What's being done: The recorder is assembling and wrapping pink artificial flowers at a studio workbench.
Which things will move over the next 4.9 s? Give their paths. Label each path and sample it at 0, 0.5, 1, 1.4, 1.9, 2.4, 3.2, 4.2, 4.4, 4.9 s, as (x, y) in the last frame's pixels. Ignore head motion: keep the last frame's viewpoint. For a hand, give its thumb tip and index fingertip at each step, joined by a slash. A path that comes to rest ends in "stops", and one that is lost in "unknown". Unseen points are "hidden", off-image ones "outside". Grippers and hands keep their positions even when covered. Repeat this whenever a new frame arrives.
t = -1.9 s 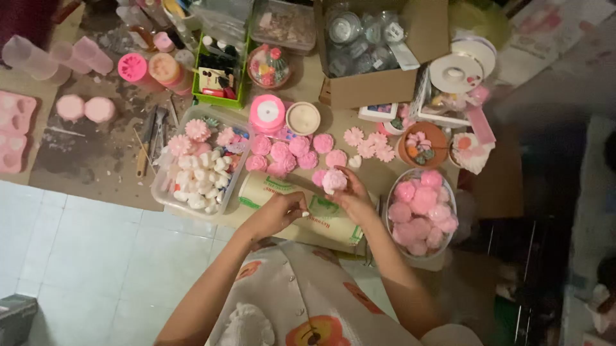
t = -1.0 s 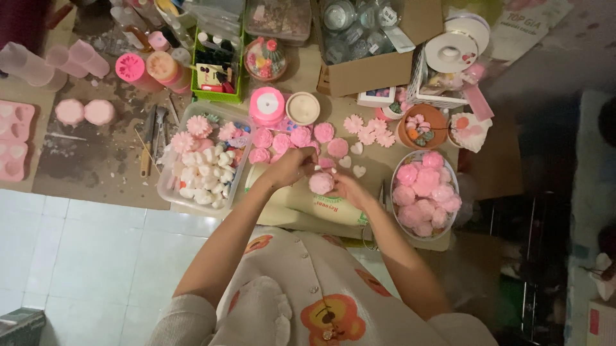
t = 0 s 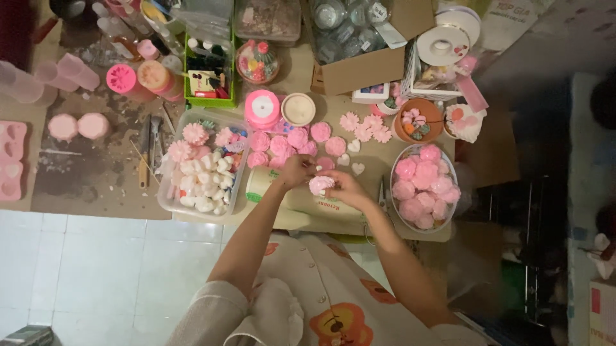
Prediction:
pale pink artificial flower: (321, 185) (330, 184) (325, 182) (328, 181) (329, 183) (333, 186) (332, 181) (331, 179) (339, 166) (358, 155)
metal scissors: (382, 196) (382, 196) (382, 196) (384, 205) (365, 254) (352, 228) (366, 208) (328, 207) (333, 209) (388, 224)
left hand: (316, 168)/(317, 167) (328, 198)/(330, 172) (324, 195)/(328, 181) (327, 185)/(328, 179) (328, 182)/(330, 180) (330, 184)/(336, 180) (329, 183)/(335, 179) (329, 179)/(337, 175) (336, 165)/(343, 160) (347, 147)/(357, 146)
right hand: (325, 195)/(316, 177) (328, 192)/(324, 184) (330, 188)/(332, 179) (380, 224)/(395, 217) (359, 266)/(358, 267) (362, 230)/(333, 232) (368, 227)/(380, 202) (321, 224)/(334, 209) (326, 226)/(338, 220) (374, 228)/(385, 233)

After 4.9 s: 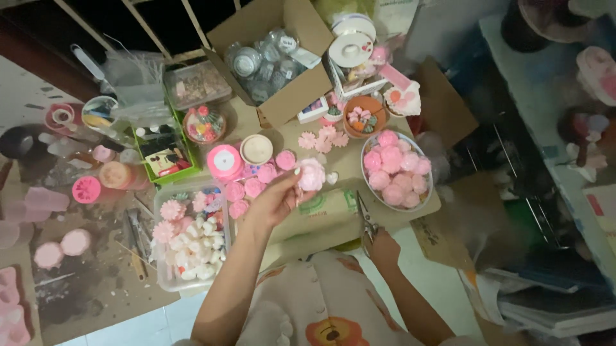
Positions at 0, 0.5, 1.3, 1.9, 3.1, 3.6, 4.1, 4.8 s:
pale pink artificial flower: (310, 175) (321, 189) (330, 197) (339, 217) (322, 206) (333, 215) (325, 219) (325, 218)
metal scissors: (368, 225) (360, 241) stops
left hand: (296, 173)/(307, 168) (304, 187)/(315, 179) (310, 195)/(323, 187) (320, 210)/(339, 208) (317, 226)/(323, 200) (327, 231)/(336, 192) (323, 238)/(326, 210) (316, 232)/(318, 205)
right hand: (365, 233)/(377, 234) (367, 192)/(358, 199) (344, 194)/(340, 189) (332, 200)/(337, 179) (354, 200)/(359, 194) (337, 217)/(318, 190) (355, 193)/(354, 182) (343, 218)/(353, 207)

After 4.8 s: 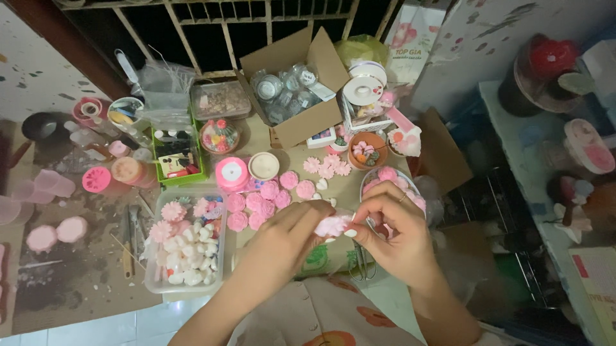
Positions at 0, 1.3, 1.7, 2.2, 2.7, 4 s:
pale pink artificial flower: (332, 227) (322, 223) (324, 227) (324, 211) (330, 198) (337, 205)
left hand: (322, 239)/(328, 212) (317, 235)/(325, 210) (321, 244)/(327, 215) (326, 232)/(325, 206) (325, 217)/(311, 175) (334, 221)/(338, 192)
right hand: (348, 229)/(358, 220) (358, 199)/(360, 196) (334, 205)/(329, 204) (337, 209)/(327, 198) (338, 213)/(342, 189) (349, 179)/(348, 177)

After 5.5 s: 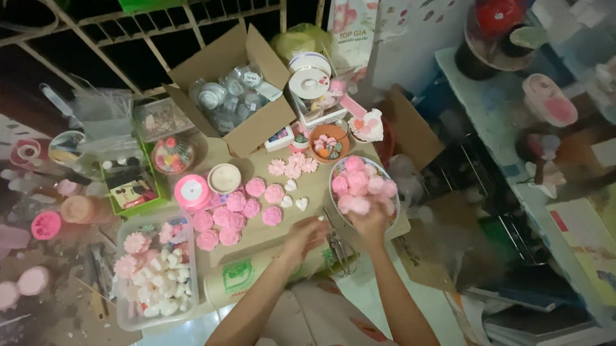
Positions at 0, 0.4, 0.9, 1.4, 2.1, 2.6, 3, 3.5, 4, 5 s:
small white heart: (301, 204) (301, 204) (301, 204) (301, 204) (301, 204) (301, 204) (301, 204) (302, 208) (309, 197) (292, 225)
left hand: (317, 222)/(320, 219) (206, 256)/(210, 251) (218, 287)/(217, 292) (210, 271)/(197, 276) (295, 240)/(293, 237) (295, 233)/(294, 233) (291, 230)/(291, 227) (289, 227)/(286, 229) (292, 228)/(288, 228) (290, 217)/(288, 216)
right hand: (349, 211)/(362, 199) (352, 203)/(370, 190) (332, 246)/(332, 246) (313, 230)/(305, 217) (309, 226)/(306, 223) (310, 224)/(310, 222) (321, 212)/(316, 209) (306, 214)/(304, 200) (316, 196)/(310, 191) (304, 212)/(293, 214)

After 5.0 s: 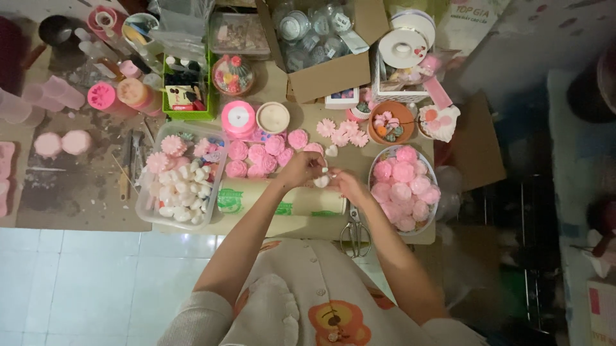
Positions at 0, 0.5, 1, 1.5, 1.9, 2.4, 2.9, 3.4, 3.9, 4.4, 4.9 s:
left hand: (322, 172)/(321, 170) (323, 173)/(322, 170) (324, 173)/(322, 171) (321, 171)/(321, 169) (318, 171)/(321, 169) (320, 171)/(322, 169) (320, 171)/(321, 168) (310, 168)/(315, 159) (323, 191)/(323, 178) (322, 197)/(323, 185) (324, 196)/(327, 184)
right hand: (337, 173)/(326, 170) (324, 190)/(324, 177) (323, 191)/(319, 177) (323, 191)/(323, 178) (324, 193)/(321, 180) (324, 191)/(321, 180) (322, 192)/(328, 160) (325, 197)/(321, 180) (326, 192)/(324, 185) (333, 193)/(333, 189) (343, 184)/(345, 182)

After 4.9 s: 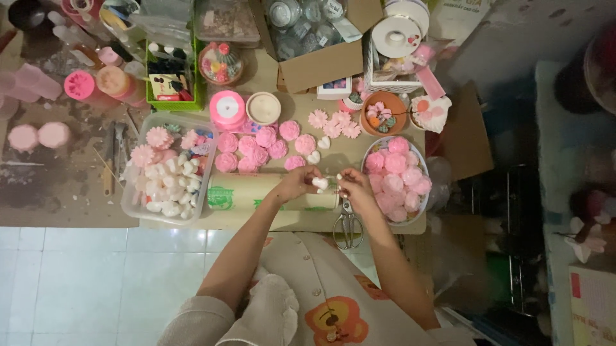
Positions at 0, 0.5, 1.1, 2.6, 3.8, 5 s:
metal scissors: (346, 214) (346, 214) (346, 209) (348, 201) (348, 202) (354, 224)
small white heart: (321, 183) (319, 182) (320, 180) (319, 171) (341, 141) (361, 173)
left hand: (319, 192)/(322, 179) (320, 191)/(322, 167) (317, 189)/(317, 180) (314, 177)/(318, 170) (330, 146)/(331, 145) (349, 177)/(358, 168)
right hand: (338, 178)/(340, 177) (325, 180)/(323, 176) (339, 226)/(351, 219) (355, 216)/(364, 200) (350, 210)/(355, 209) (366, 168)/(379, 163)

